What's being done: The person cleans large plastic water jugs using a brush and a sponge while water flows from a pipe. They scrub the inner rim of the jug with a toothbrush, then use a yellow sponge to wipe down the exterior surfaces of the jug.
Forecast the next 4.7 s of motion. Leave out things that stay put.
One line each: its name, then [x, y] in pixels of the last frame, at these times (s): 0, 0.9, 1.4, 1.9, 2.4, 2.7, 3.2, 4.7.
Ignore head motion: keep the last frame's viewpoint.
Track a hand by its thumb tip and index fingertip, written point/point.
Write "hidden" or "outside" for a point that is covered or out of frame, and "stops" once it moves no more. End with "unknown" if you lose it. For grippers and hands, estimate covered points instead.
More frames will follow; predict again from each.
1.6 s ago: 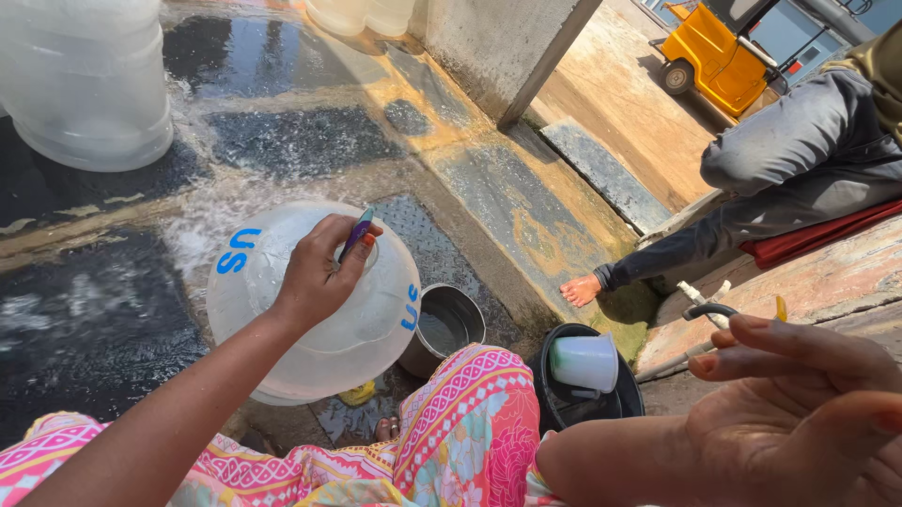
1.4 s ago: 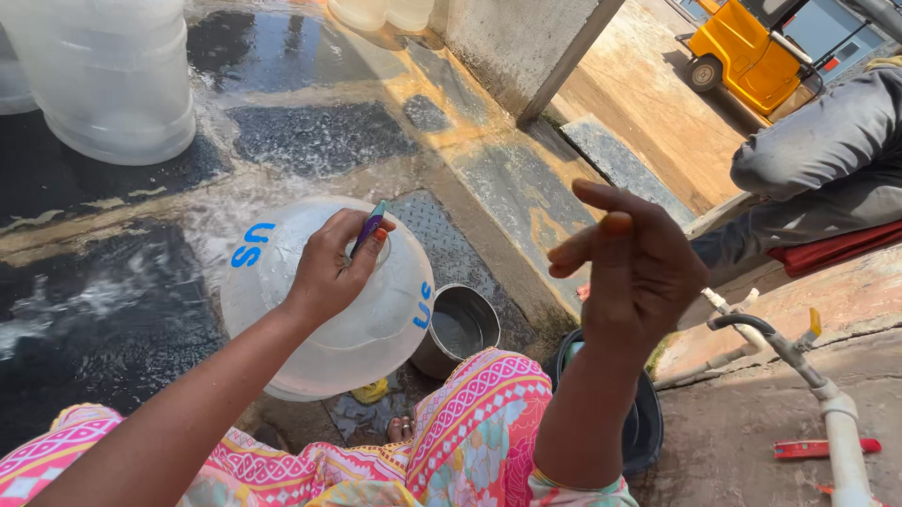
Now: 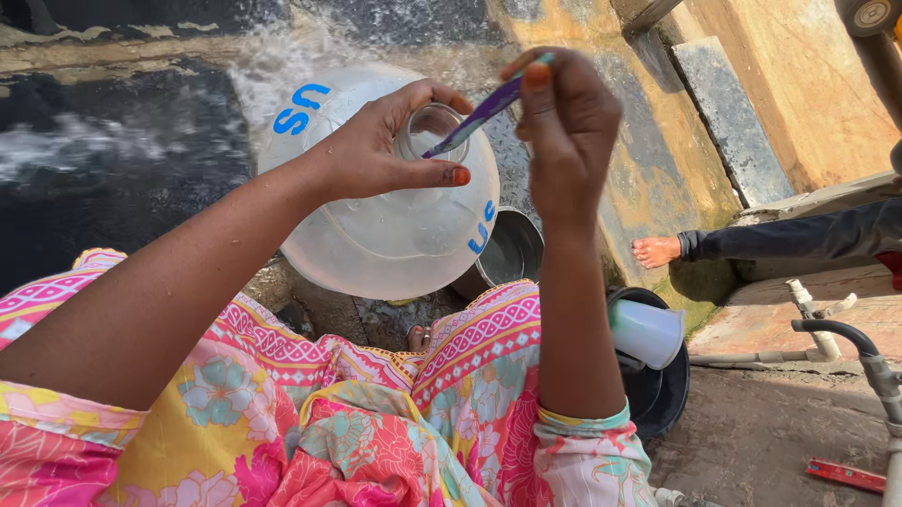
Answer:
clear water jug with blue US lettering: [383, 190] [398, 190] [386, 189] [392, 180] [434, 179] [460, 176] [454, 172] [382, 181]
purple toothbrush: [479, 115] [449, 136] [450, 131] [471, 94] [528, 102] [545, 112] [545, 125] [431, 124]
left hand: [465, 188]/[469, 106] [411, 205]/[433, 125] [414, 208]/[432, 119] [456, 161]/[429, 75] [501, 180]/[506, 103] [528, 177]/[530, 104] [536, 169]/[545, 93] [437, 194]/[454, 104]
right hand: [541, 68]/[521, 75] [472, 86]/[460, 97] [472, 85]/[458, 84] [503, 38]/[499, 36] [550, 49]/[547, 42] [566, 63]/[566, 76] [578, 93]/[576, 102] [466, 58]/[456, 79]

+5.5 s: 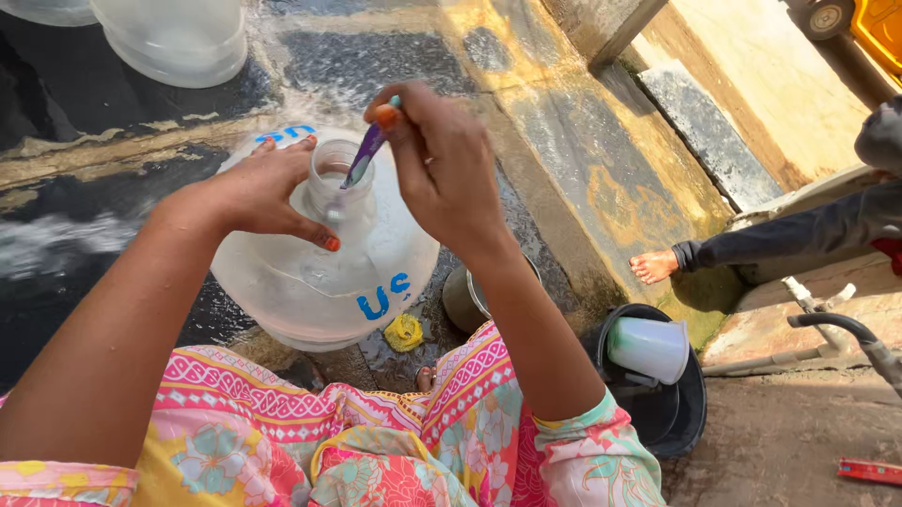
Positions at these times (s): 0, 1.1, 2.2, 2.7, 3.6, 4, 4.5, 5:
clear water jug with blue US lettering: [324, 242] [343, 241] [334, 240] [321, 229] [330, 231] stops
purple toothbrush: [361, 159] [368, 187] [382, 175] [376, 176] [383, 182] [429, 160] [449, 159] [388, 196]
left hand: [333, 249]/[351, 174] [360, 244]/[369, 190] [377, 252]/[372, 184] [358, 243]/[368, 170] [351, 237]/[379, 170] [352, 240]/[383, 181] [349, 239]/[383, 179] [361, 247]/[380, 197]
right hand: [403, 112]/[395, 119] [360, 122]/[365, 135] [390, 117]/[386, 130] [394, 124]/[384, 139] [397, 117]/[392, 135] [465, 108]/[446, 127] [484, 106]/[463, 128] [390, 150]/[388, 166]

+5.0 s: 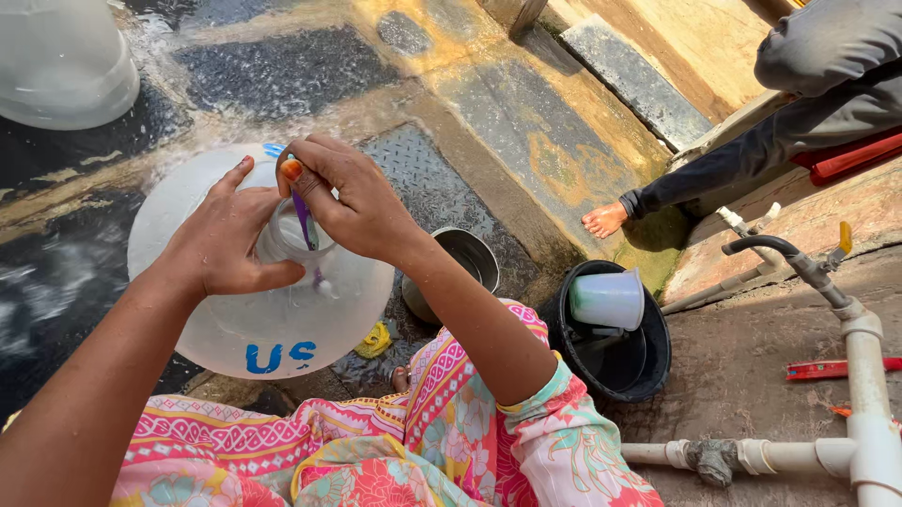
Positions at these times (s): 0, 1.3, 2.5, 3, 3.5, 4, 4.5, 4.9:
clear water jug with blue US lettering: [262, 262] [304, 236] [278, 246] [280, 248] [279, 248] [273, 245] [269, 246] [259, 252]
purple toothbrush: [303, 218] [368, 188] [337, 207] [336, 210] [340, 183] [334, 200] [334, 188] [324, 199]
left hand: [292, 272]/[304, 218] [361, 238]/[354, 181] [354, 257]/[312, 178] [353, 252]/[315, 188] [349, 241]/[325, 173] [344, 241]/[318, 168] [344, 233]/[314, 161] [325, 255]/[316, 164]
right hand: [294, 172]/[297, 188] [372, 132]/[368, 156] [335, 163]/[335, 183] [335, 169]/[337, 183] [334, 185]/[333, 185] [338, 172]/[331, 177] [342, 148]/[331, 160] [332, 158]/[323, 170]

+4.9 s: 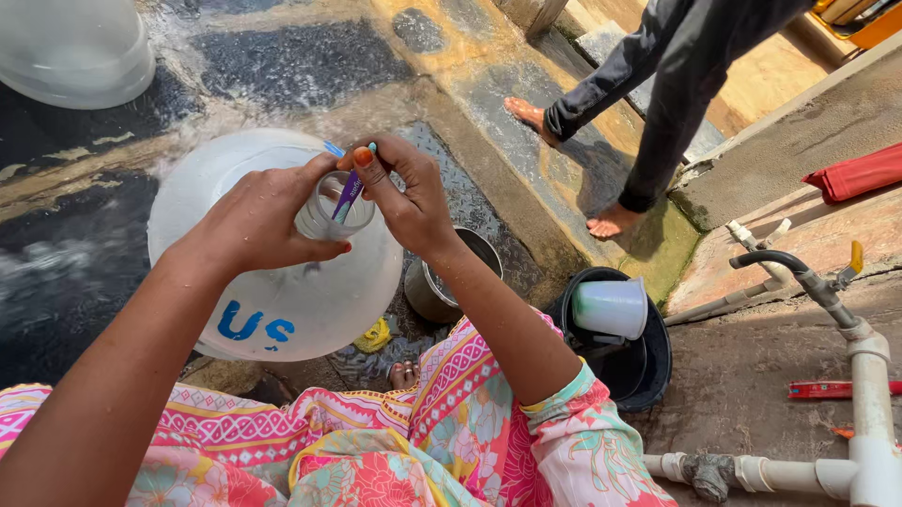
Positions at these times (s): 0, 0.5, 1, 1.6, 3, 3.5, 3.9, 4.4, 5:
clear water jug with blue US lettering: [276, 245] [284, 243] [283, 238] [281, 235] [302, 260] [300, 249] [300, 252] [288, 264] [284, 260]
purple toothbrush: [347, 196] [349, 189] [349, 187] [344, 191] [360, 195] [355, 193] [347, 196] [371, 172] [362, 148]
left hand: [341, 251]/[338, 160] [354, 249]/[351, 164] [357, 243]/[349, 181] [354, 241]/[344, 184] [361, 241]/[333, 163] [356, 231]/[324, 154] [360, 237]/[339, 160] [346, 249]/[346, 174] [332, 239]/[324, 168]
right hand: [359, 155]/[347, 166] [360, 144]/[351, 159] [376, 129]/[362, 151] [363, 136]/[354, 157] [389, 150]/[368, 167] [377, 157]/[362, 167] [357, 170]/[345, 169] [406, 122]/[392, 129] [408, 74]/[389, 88]

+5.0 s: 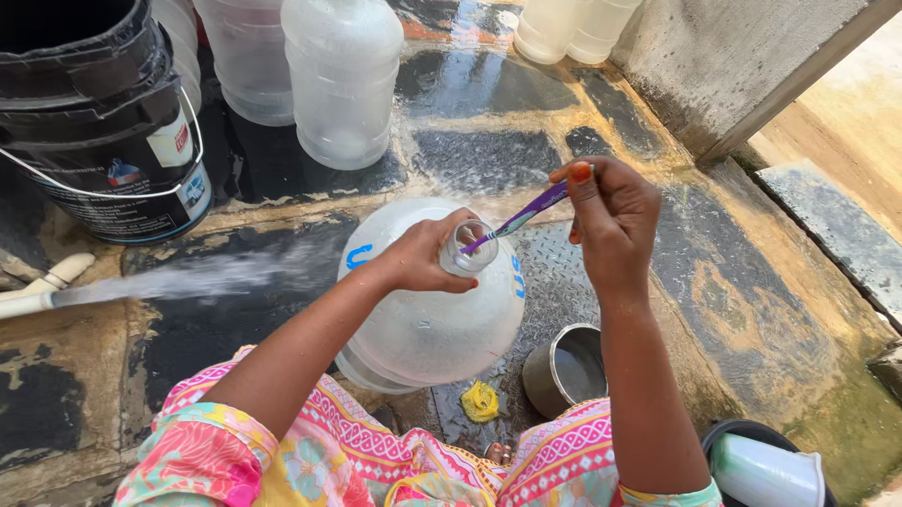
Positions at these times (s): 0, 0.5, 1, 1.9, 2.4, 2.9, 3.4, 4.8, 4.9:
clear water jug with blue US lettering: [430, 296] [436, 292] [435, 288] [435, 306] [435, 310] [442, 306] [439, 314] stops
purple toothbrush: [519, 220] [514, 213] [469, 222] [452, 236] [488, 208] [456, 230] [465, 229] [452, 235] [452, 238]
left hand: [470, 288]/[479, 232] [467, 285]/[469, 231] [462, 268]/[454, 224] [479, 277]/[471, 235] [479, 282]/[449, 213] [476, 266]/[443, 227] [470, 276]/[450, 247] [457, 278]/[447, 247] [455, 278]/[445, 247]
right hand: [569, 172]/[551, 180] [562, 164]/[543, 176] [484, 186]/[470, 190] [459, 186]/[453, 207] [522, 151]/[501, 172] [461, 185]/[455, 196] [481, 174]/[472, 194] [479, 188]/[462, 208] [479, 191]/[462, 207]

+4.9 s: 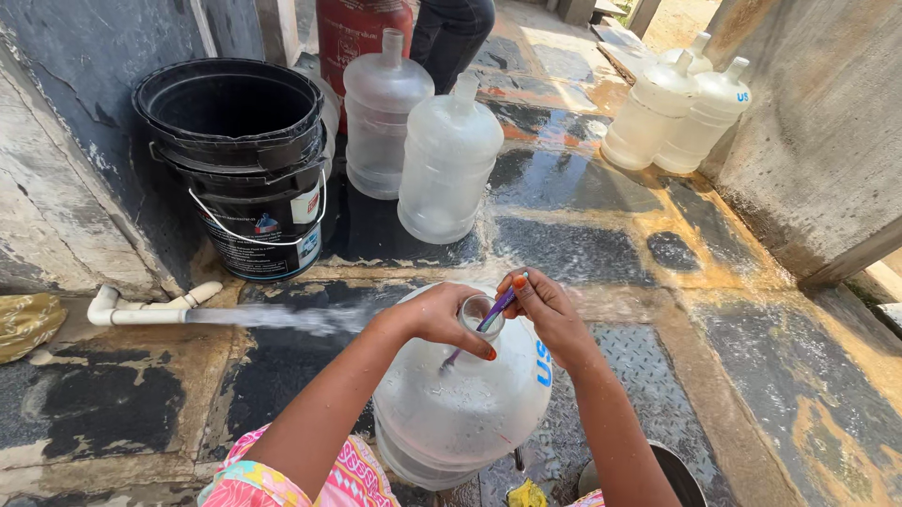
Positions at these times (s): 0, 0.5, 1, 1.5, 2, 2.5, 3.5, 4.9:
purple toothbrush: [489, 318] [491, 316] [501, 298] [522, 292] [520, 296] [518, 299] [531, 301] [501, 316]
left hand: [484, 357]/[483, 326] [486, 358]/[485, 328] [487, 357]/[486, 326] [489, 357]/[489, 325] [491, 356]/[489, 324] [493, 358]/[490, 326] [485, 367]/[488, 333] [474, 355]/[503, 331]
right hand: [519, 279]/[503, 291] [512, 281]/[502, 290] [525, 270]/[514, 275] [553, 264]/[540, 264] [555, 272]/[542, 272] [546, 273]/[536, 274] [560, 264]/[544, 275] [511, 280]/[506, 288]

